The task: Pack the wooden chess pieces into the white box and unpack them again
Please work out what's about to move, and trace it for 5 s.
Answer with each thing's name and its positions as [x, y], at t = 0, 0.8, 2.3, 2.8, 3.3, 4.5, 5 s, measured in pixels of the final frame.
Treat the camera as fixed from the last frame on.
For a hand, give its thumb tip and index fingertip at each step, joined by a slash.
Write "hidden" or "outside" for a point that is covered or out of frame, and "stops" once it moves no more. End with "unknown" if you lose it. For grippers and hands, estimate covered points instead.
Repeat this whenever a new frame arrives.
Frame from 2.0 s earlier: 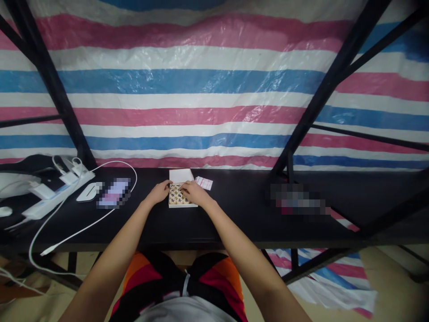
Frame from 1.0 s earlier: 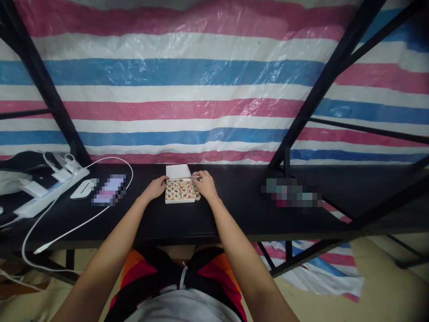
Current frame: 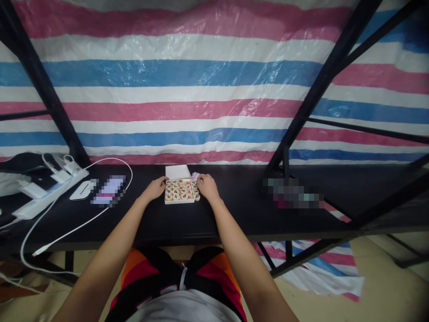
round wooden chess piece: hidden [181, 187] [182, 187] [202, 179] [201, 187] [198, 187] [197, 187]
right hand: [200, 181]/[196, 180] [180, 191]/[175, 188] [180, 191]/[178, 187] [204, 179]/[202, 175] [203, 186]/[201, 183] [200, 183]/[200, 182] [198, 183]/[198, 183]

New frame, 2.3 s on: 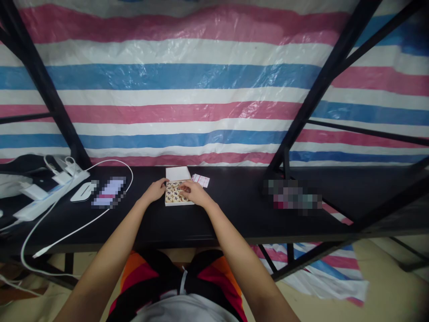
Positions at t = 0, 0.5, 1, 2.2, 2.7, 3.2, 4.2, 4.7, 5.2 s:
round wooden chess piece: [182, 189] [203, 181] [201, 189] [198, 188] [197, 188] hidden hidden hidden hidden
round wooden chess piece: hidden hidden hidden hidden hidden hidden [180, 189] [192, 183] [200, 182]
right hand: [180, 193]/[178, 189] [204, 181]/[202, 177] [203, 187]/[201, 185] [200, 185]/[200, 184] [198, 184]/[199, 184] [187, 185]/[186, 184] [181, 192]/[178, 193] [192, 183]/[189, 180] [199, 180]/[199, 177]

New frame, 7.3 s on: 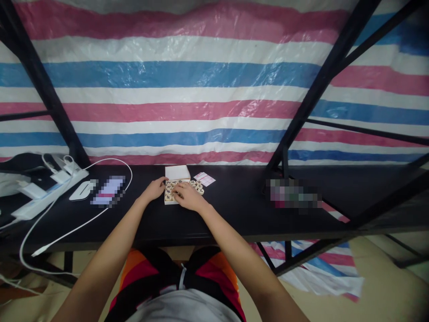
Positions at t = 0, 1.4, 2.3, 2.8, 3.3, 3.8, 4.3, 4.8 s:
round wooden chess piece: [174, 192] [185, 184] [202, 196] stops
right hand: [175, 195]/[171, 195] [186, 184]/[182, 183] [204, 198]/[201, 195] [204, 199]/[202, 195] [199, 200]/[201, 194] [200, 199]/[202, 196] [185, 202]/[183, 198] [175, 198]/[174, 198]

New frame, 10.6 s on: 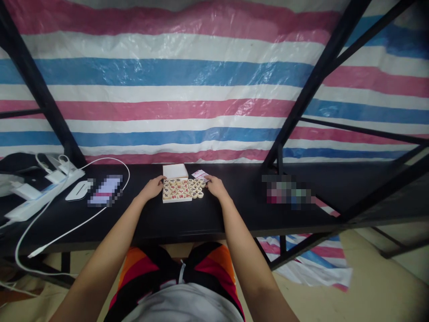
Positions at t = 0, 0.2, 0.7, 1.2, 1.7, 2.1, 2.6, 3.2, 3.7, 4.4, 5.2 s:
round wooden chess piece: hidden hidden hidden hidden hidden hidden [176, 183] [181, 176] [213, 184] [205, 189] [204, 190]
right hand: [209, 183]/[203, 177] [208, 184]/[202, 178] [207, 183]/[202, 178] [208, 184]/[201, 177] [208, 184]/[201, 177] [206, 181]/[200, 175] [178, 185]/[176, 183] [182, 179]/[179, 177] [213, 188]/[212, 184] [211, 190]/[204, 186] [174, 185]/[173, 183]

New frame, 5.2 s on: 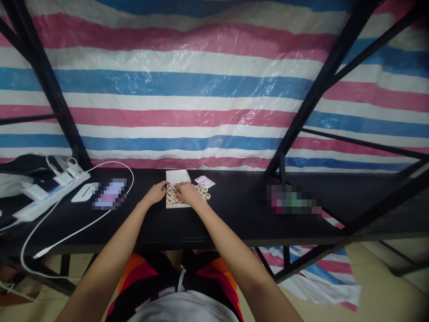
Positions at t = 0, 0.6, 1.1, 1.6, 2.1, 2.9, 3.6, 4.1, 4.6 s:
round wooden chess piece: hidden hidden [176, 193] [215, 199] [211, 200] stops
round wooden chess piece: hidden hidden hidden hidden hidden hidden [173, 191] [187, 180] [209, 186]
right hand: [177, 191]/[176, 188] [183, 196]/[181, 191] [176, 193]/[175, 191] [216, 201]/[215, 197] [212, 204]/[211, 194] [177, 200]/[174, 195] [173, 195]/[171, 185] [188, 183]/[186, 177] [211, 188]/[206, 184]

